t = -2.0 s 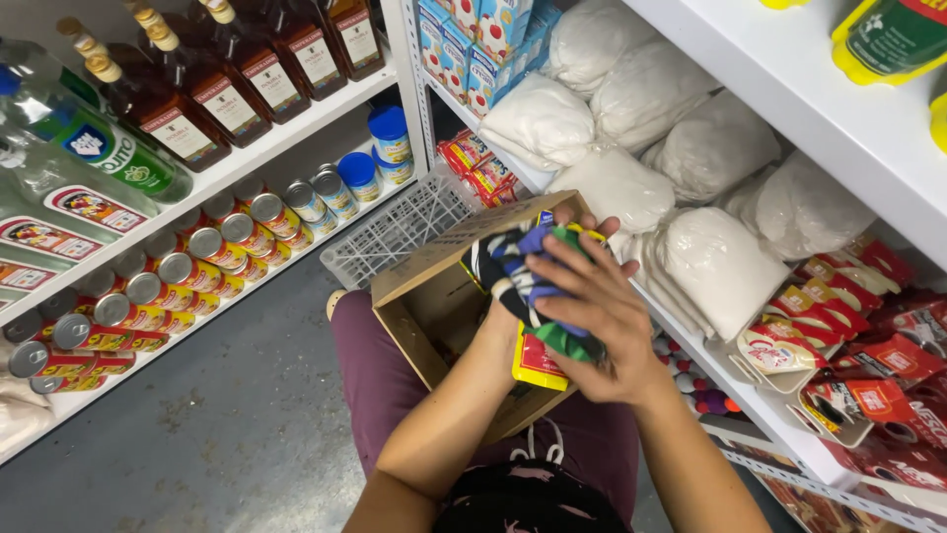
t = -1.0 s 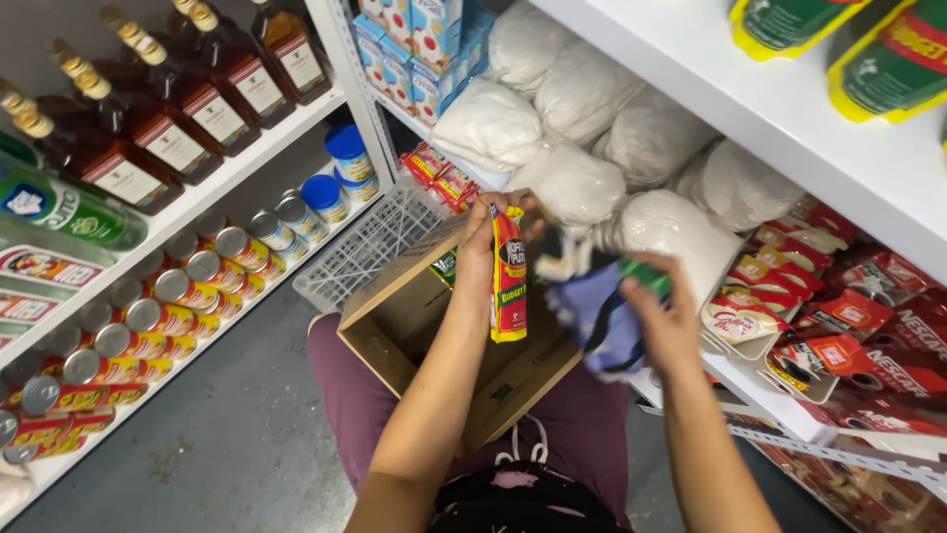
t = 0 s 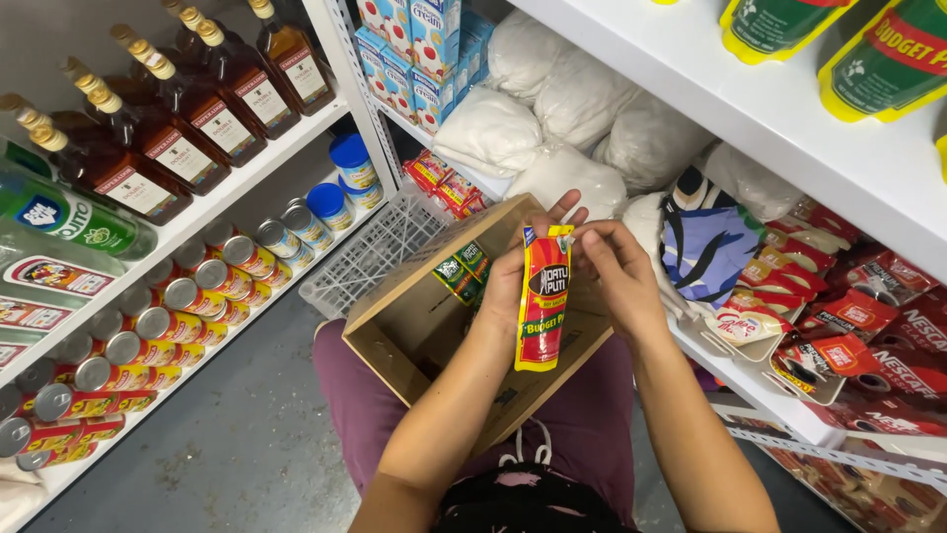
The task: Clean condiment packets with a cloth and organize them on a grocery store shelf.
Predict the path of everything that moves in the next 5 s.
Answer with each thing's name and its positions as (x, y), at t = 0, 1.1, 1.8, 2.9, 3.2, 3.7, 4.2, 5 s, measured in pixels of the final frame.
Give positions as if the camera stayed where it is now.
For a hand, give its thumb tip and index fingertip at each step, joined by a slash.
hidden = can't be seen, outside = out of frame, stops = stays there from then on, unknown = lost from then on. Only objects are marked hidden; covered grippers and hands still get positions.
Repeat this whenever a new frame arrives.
blue, green and black patterned cloth: (704, 244) (704, 244) (704, 244) (704, 244) (704, 244) (704, 244) (676, 231) (644, 247)
red soy sauce pouch: (543, 298) (560, 267) (737, 276) outside outside outside outside hidden
left hand: (543, 239)/(541, 235) (531, 244)/(570, 245) (734, 231)/(746, 246) outside (944, 281)/outside (862, 255)/(895, 242) (644, 255)/(653, 249) (584, 269)/(592, 263)
right hand: (586, 236)/(575, 237) (608, 241)/(611, 243) (793, 260)/(828, 213) outside outside outside (695, 239)/(709, 204) (673, 250)/(693, 226)

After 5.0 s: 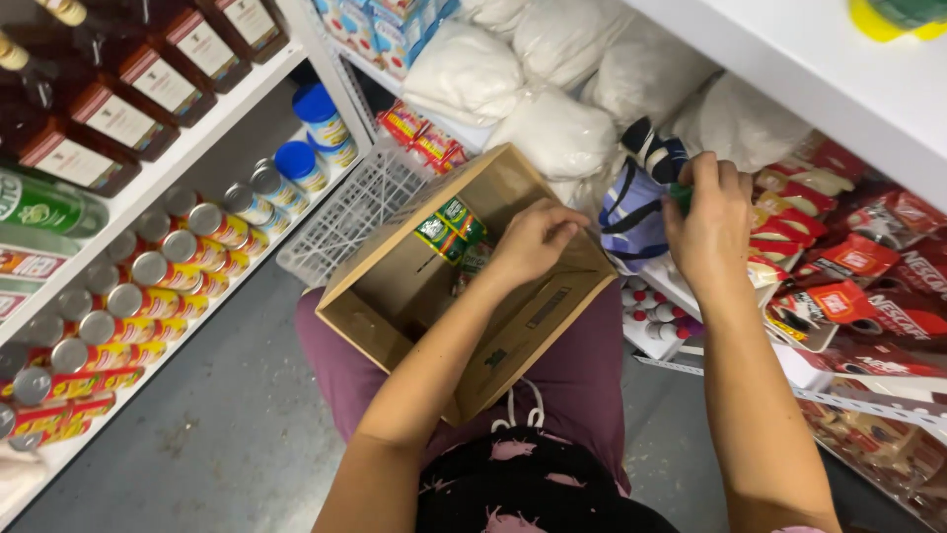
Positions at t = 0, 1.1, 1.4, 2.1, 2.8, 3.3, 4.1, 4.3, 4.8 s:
blue, green and black patterned cloth: (639, 200) (503, 298) (506, 296) (505, 302) (505, 302) (498, 312) (515, 288) (519, 278) (511, 270)
red soy sauce pouch: hidden hidden hidden (449, 308) (454, 296) (453, 300) (470, 250) (468, 252) (493, 267)
left hand: (575, 227)/(583, 219) (448, 328)/(443, 317) (448, 325)/(443, 315) (453, 319)/(451, 311) (458, 332)/(458, 319) (470, 332)/(460, 312) (477, 257)/(437, 228) (468, 251)/(460, 244) (499, 273)/(487, 252)
right hand: (669, 201)/(691, 174) (507, 281)/(523, 259) (509, 279)/(522, 258) (506, 283)/(517, 267) (506, 290)/(517, 272) (501, 298)/(511, 280) (521, 279)/(538, 261) (529, 267)/(547, 252) (511, 249)/(515, 235)

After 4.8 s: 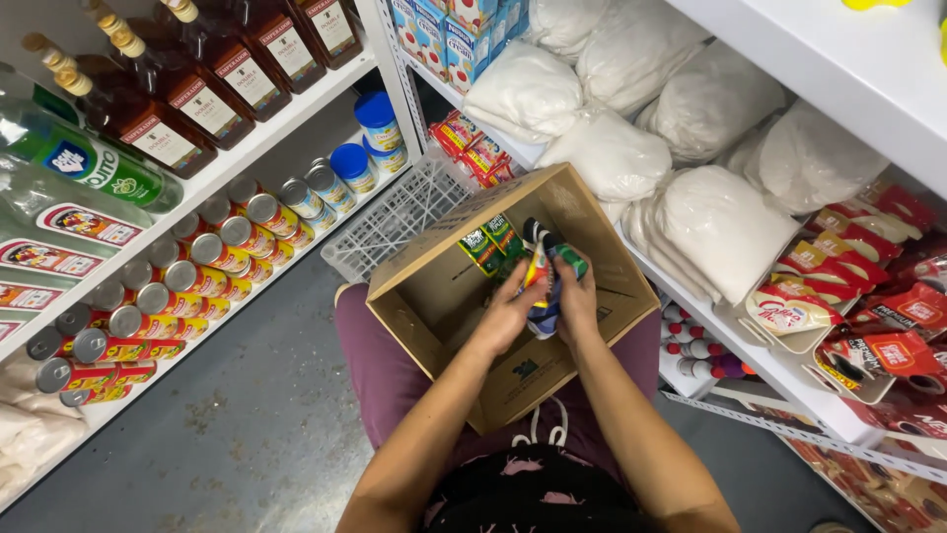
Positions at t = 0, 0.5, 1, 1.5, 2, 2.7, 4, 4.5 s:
blue, green and black patterned cloth: (553, 281) (535, 273) (623, 243) (524, 205) (475, 335) (580, 314) (740, 182) (757, 200)
red soy sauce pouch: (536, 275) (506, 257) (538, 279) (520, 289) (506, 232) (593, 265) (571, 237) (600, 246)
left hand: (542, 282)/(530, 261) (516, 252)/(516, 236) (517, 263)/(531, 257) (528, 210)/(545, 187) (489, 188)/(501, 194) (582, 242)/(572, 233) (580, 239)/(561, 239) (620, 234)/(602, 227)
right hand: (556, 260)/(562, 247) (562, 249)/(555, 237) (661, 239)/(661, 216) (533, 258)/(551, 222) (499, 374)/(492, 352) (625, 268)/(596, 251) (690, 221)/(716, 186) (626, 253)/(627, 236)

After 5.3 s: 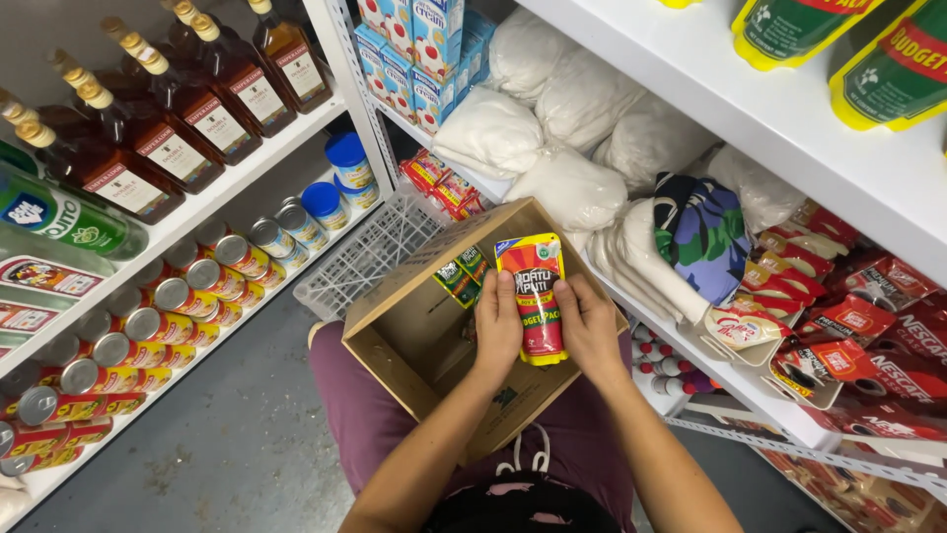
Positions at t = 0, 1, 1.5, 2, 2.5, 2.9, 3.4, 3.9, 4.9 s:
red soy sauce pouch: (536, 298) (549, 287) (564, 288) (568, 278) (619, 276) (886, 271) outside outside outside
left hand: (504, 274)/(517, 285) (512, 276)/(517, 292) (534, 272)/(534, 293) (549, 267)/(551, 273) (590, 287)/(579, 265) (790, 348)/(804, 260) outside outside outside
right hand: (558, 283)/(561, 299) (577, 279)/(575, 296) (592, 280)/(577, 295) (617, 263)/(636, 232) (674, 238)/(675, 231) outside outside outside outside

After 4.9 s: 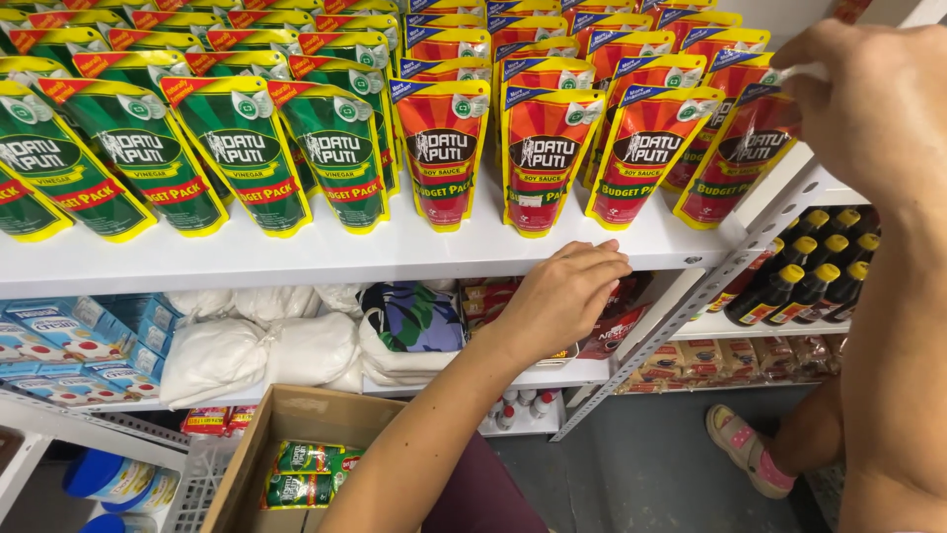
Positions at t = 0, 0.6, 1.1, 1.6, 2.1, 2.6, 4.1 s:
blue, green and black patterned cloth: (414, 317) (414, 317) (414, 317) (408, 303) (345, 450) (370, 448) (369, 448)
red soy sauce pouch: (740, 157) (717, 168) hidden hidden hidden hidden hidden
green vinegar pouch: (300, 490) (300, 490) (300, 490) (300, 490) (300, 490) (300, 490) (317, 464)
left hand: (609, 287)/(626, 269) (591, 322)/(601, 303) (373, 413)/(376, 398) (370, 429)/(374, 417) (364, 462)/(364, 459) (376, 499)/(364, 498) (339, 470)/(330, 474)
right hand: (781, 97)/(788, 66) (568, 213)/(556, 206) (414, 365)/(404, 346) (424, 338)/(396, 315) (384, 458)/(352, 444) (392, 447)/(375, 430) (393, 453)/(376, 435)

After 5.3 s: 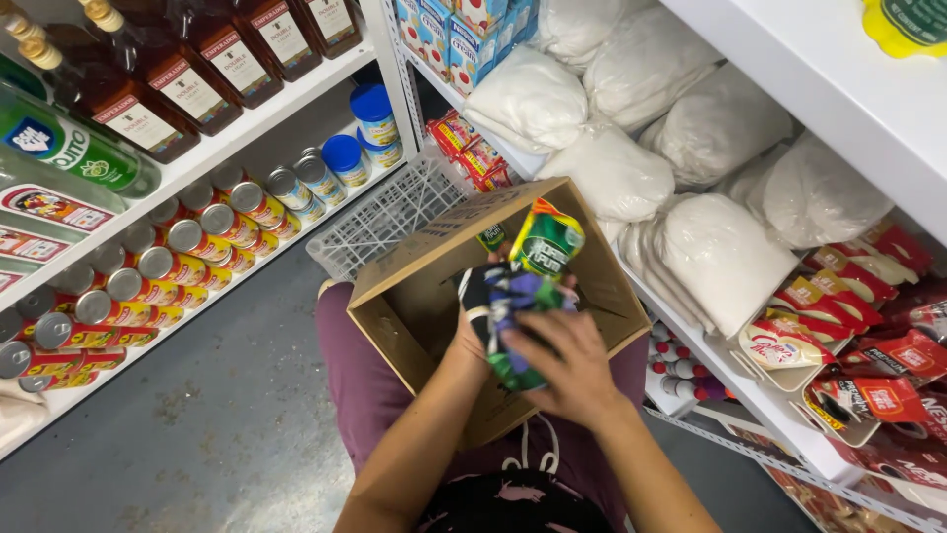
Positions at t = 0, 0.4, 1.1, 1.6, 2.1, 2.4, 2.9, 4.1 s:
blue, green and black patterned cloth: (511, 318) (555, 241) (594, 316) (596, 325) (527, 284) (576, 226) (541, 325) (776, 255)
green vinegar pouch: (545, 249) (533, 306) (520, 271) (569, 279) (558, 261) (555, 307) (583, 242) (762, 314)
left hand: (492, 252)/(526, 246) (502, 267)/(545, 254) (504, 259)/(541, 249) (554, 268)/(549, 229) (516, 278)/(543, 259) (510, 263)/(566, 257) (486, 234)/(558, 228) (593, 259)/(571, 199)
right hand: (522, 369)/(525, 327) (545, 287)/(550, 245) (627, 316)/(622, 286) (620, 306)/(600, 289) (521, 333)/(528, 296) (569, 263)/(581, 231) (558, 334)/(561, 302) (599, 297)/(611, 250)

